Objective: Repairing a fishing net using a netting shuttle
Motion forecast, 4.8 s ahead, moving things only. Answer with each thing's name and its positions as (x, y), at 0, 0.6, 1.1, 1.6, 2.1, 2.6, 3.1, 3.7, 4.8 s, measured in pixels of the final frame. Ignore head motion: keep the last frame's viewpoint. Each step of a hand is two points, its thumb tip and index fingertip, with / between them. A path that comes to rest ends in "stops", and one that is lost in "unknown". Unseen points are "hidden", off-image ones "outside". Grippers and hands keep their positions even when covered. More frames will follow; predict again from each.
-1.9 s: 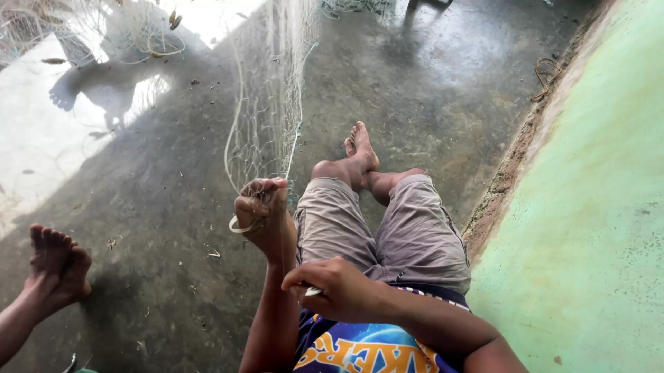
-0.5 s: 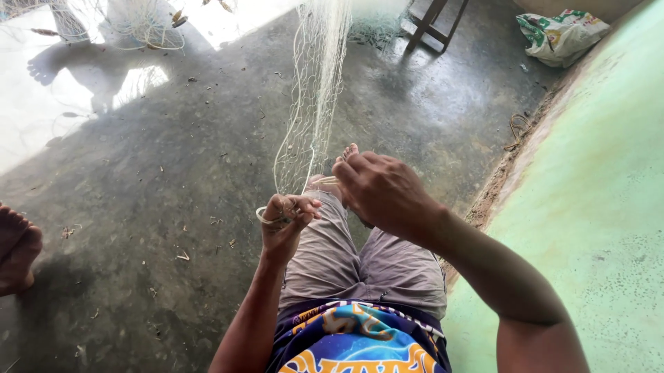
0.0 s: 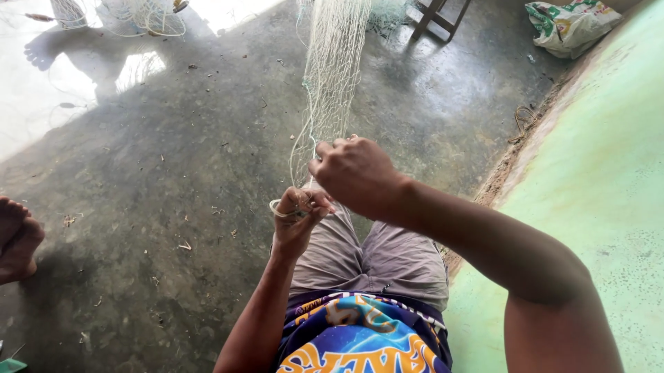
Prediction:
white netting shuttle: (324, 198) (313, 229) (439, 257) (261, 345) (259, 339) (304, 356) (336, 272) (360, 210) (333, 237)
white fishing net: (332, 93) (338, 89) (330, 100) (330, 107) (331, 107) (339, 113) (323, 118) (324, 128) (340, 116)
left hand: (327, 208)/(310, 211) (326, 215)/(311, 211) (326, 211)/(309, 212) (327, 224)/(313, 224) (328, 214)/(316, 212) (320, 232)/(320, 226) (315, 223)/(318, 220) (317, 227)/(316, 227) (334, 226)/(331, 227)
right hand: (332, 170)/(333, 175) (319, 227)/(317, 215) (432, 250)/(397, 243) (279, 353)/(250, 340) (277, 350)/(253, 333) (323, 364)/(293, 354) (397, 306)/(365, 283) (353, 217)/(355, 204) (327, 241)/(329, 224)

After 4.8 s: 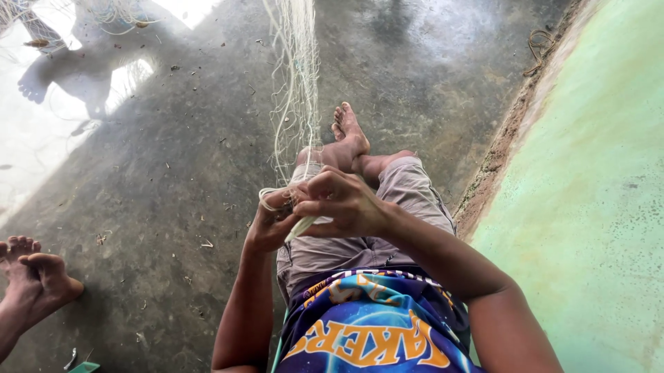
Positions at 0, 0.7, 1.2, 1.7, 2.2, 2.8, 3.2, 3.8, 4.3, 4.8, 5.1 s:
white netting shuttle: (304, 224) (335, 229) (341, 315) (353, 321) (421, 190) (331, 233) (296, 256) (291, 276) (290, 287) (297, 286) (296, 275)
white fishing net: (296, 93) (292, 93) (277, 88) (280, 89) (277, 91) (275, 96) (278, 100) (272, 106) (276, 111) (275, 115) (274, 110)
left hand: (313, 209)/(312, 210) (303, 200)/(307, 198) (288, 200)/(291, 198) (290, 201)/(292, 197) (311, 193)/(296, 193) (298, 192)/(284, 193) (308, 207)/(291, 205) (292, 221)/(276, 219) (295, 226)/(284, 224) (295, 231)/(284, 228) (288, 228)/(277, 222)
right hand: (298, 230)/(297, 211) (328, 243)/(321, 233) (326, 311)/(312, 298) (332, 320)/(312, 306) (426, 198)/(391, 188) (319, 240)/(306, 235) (287, 264)/(278, 256) (292, 277)/(277, 275) (299, 282)/(288, 284) (308, 282)/(291, 282) (298, 272)/(279, 273)

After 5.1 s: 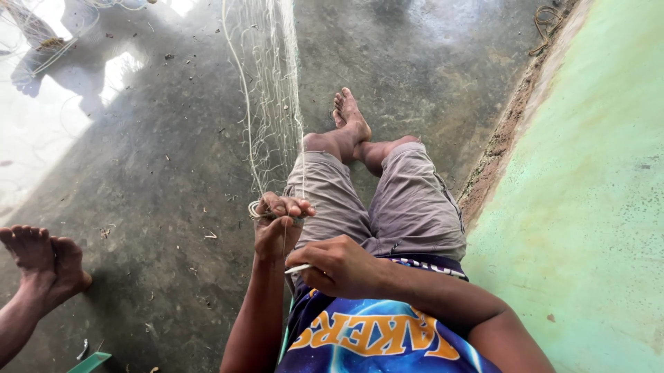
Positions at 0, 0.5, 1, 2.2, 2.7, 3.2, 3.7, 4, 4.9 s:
white netting shuttle: (300, 268) (298, 286) (300, 290) (300, 273) (296, 276) (301, 280) (304, 295) (305, 304) (302, 273)
white fishing net: (273, 98) (272, 100) (277, 102) (272, 95) (271, 99) (269, 91) (281, 98) (281, 111) (274, 82)
left hand: (291, 220)/(279, 215) (297, 220)/(283, 219) (299, 225)/(286, 222) (293, 219)/(278, 211) (290, 218)/(277, 210) (289, 216)/(278, 211) (304, 225)/(292, 224) (306, 237)/(293, 234) (291, 210)/(291, 207)
right hand: (302, 265)/(283, 267) (309, 280)/(294, 280) (311, 282)/(303, 285) (302, 272)/(290, 268) (296, 274)/(279, 267) (308, 278)/(290, 267) (306, 289)/(306, 286) (316, 292)/(323, 295) (319, 273)/(308, 249)

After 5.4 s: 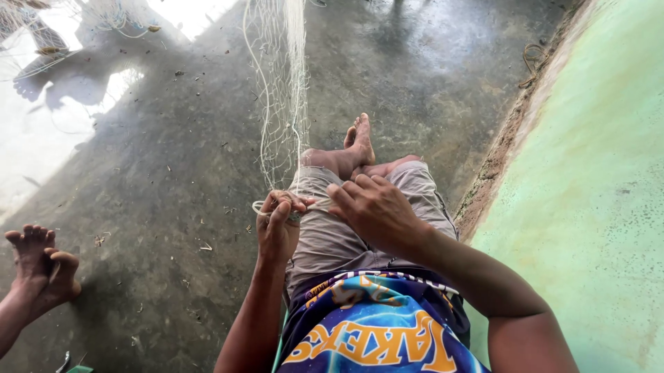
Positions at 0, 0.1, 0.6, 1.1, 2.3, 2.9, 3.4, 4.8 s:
white netting shuttle: (325, 208) (320, 206) (325, 199) (317, 199) (320, 197) (315, 197) (291, 200) (339, 219)
white fishing net: (284, 98) (282, 99) (285, 103) (291, 102) (284, 104) (290, 103) (299, 78) (285, 102)
left hand: (282, 202)/(287, 205) (281, 201)/(286, 204) (281, 196)/(285, 199) (288, 197)/(291, 198) (283, 195)/(287, 200) (290, 197)/(290, 198) (291, 203)/(301, 194) (302, 200)/(289, 195)
right hand: (327, 209)/(336, 198) (324, 205)/(333, 198) (321, 205)/(325, 194) (312, 205)/(315, 192) (330, 202)/(328, 190) (317, 202)/(318, 189) (290, 207)/(296, 189) (327, 222)/(319, 221)

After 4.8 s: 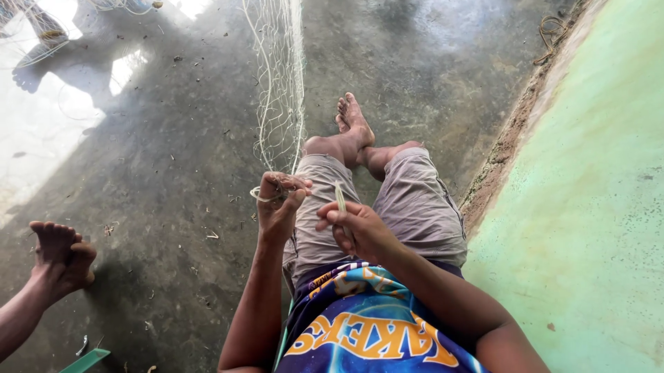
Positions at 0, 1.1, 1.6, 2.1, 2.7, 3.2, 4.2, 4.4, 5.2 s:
white netting shuttle: (342, 209) (335, 239) (377, 163) (382, 195) (382, 210) (388, 174) (319, 201) (311, 203) (333, 166)
white fishing net: (282, 88) (288, 97) (304, 79) (323, 67) (344, 67) (309, 87) (302, 97) (296, 94) (290, 86)
left hand: (304, 191)/(290, 186) (274, 214)/(291, 214) (299, 182)/(303, 190) (282, 175)/(284, 178) (325, 196)/(315, 185) (309, 197)/(310, 193) (302, 195)/(304, 191) (301, 196)/(303, 193) (292, 197)/(294, 189)
right hand: (330, 213)/(322, 212) (330, 251)/(330, 254) (363, 163)/(356, 164) (385, 173)/(380, 174) (393, 170)/(388, 170) (398, 164)/(375, 164) (324, 199)/(321, 191) (307, 213)/(313, 191) (309, 177)/(301, 172)

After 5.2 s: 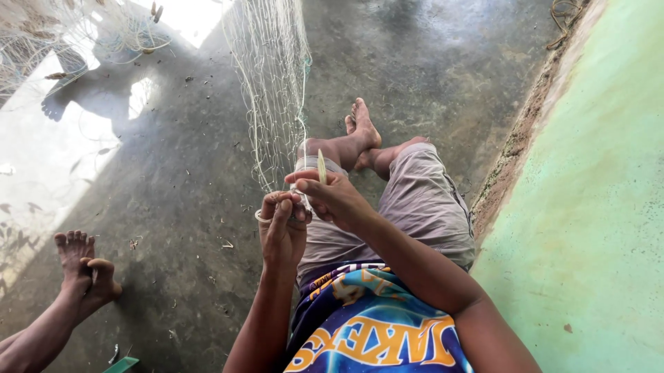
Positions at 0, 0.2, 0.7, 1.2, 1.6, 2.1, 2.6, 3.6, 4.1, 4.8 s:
white netting shuttle: (322, 171) (331, 173) (341, 187) (331, 186) (347, 179) (327, 186) (321, 201) (270, 201) (285, 187) (311, 194)
white fishing net: (275, 95) (275, 102) (278, 115) (284, 114) (281, 113) (265, 111) (246, 111) (264, 111) (263, 102) (269, 104)
left hand: (285, 204)/(286, 196) (287, 203)/(288, 196) (293, 204)/(295, 199) (307, 205)/(296, 204) (311, 200)/(296, 198) (293, 197)/(279, 201) (275, 195)/(262, 202) (298, 204)/(285, 209) (292, 199)/(281, 203) (301, 203)/(287, 202)
right hand: (298, 183)/(292, 178) (305, 188)/(304, 187) (322, 198)/(320, 204) (314, 200)/(314, 201) (326, 195)/(324, 195) (307, 202)/(308, 196) (311, 209)/(311, 207) (294, 184)/(277, 182) (288, 197)/(279, 184) (319, 197)/(318, 188)

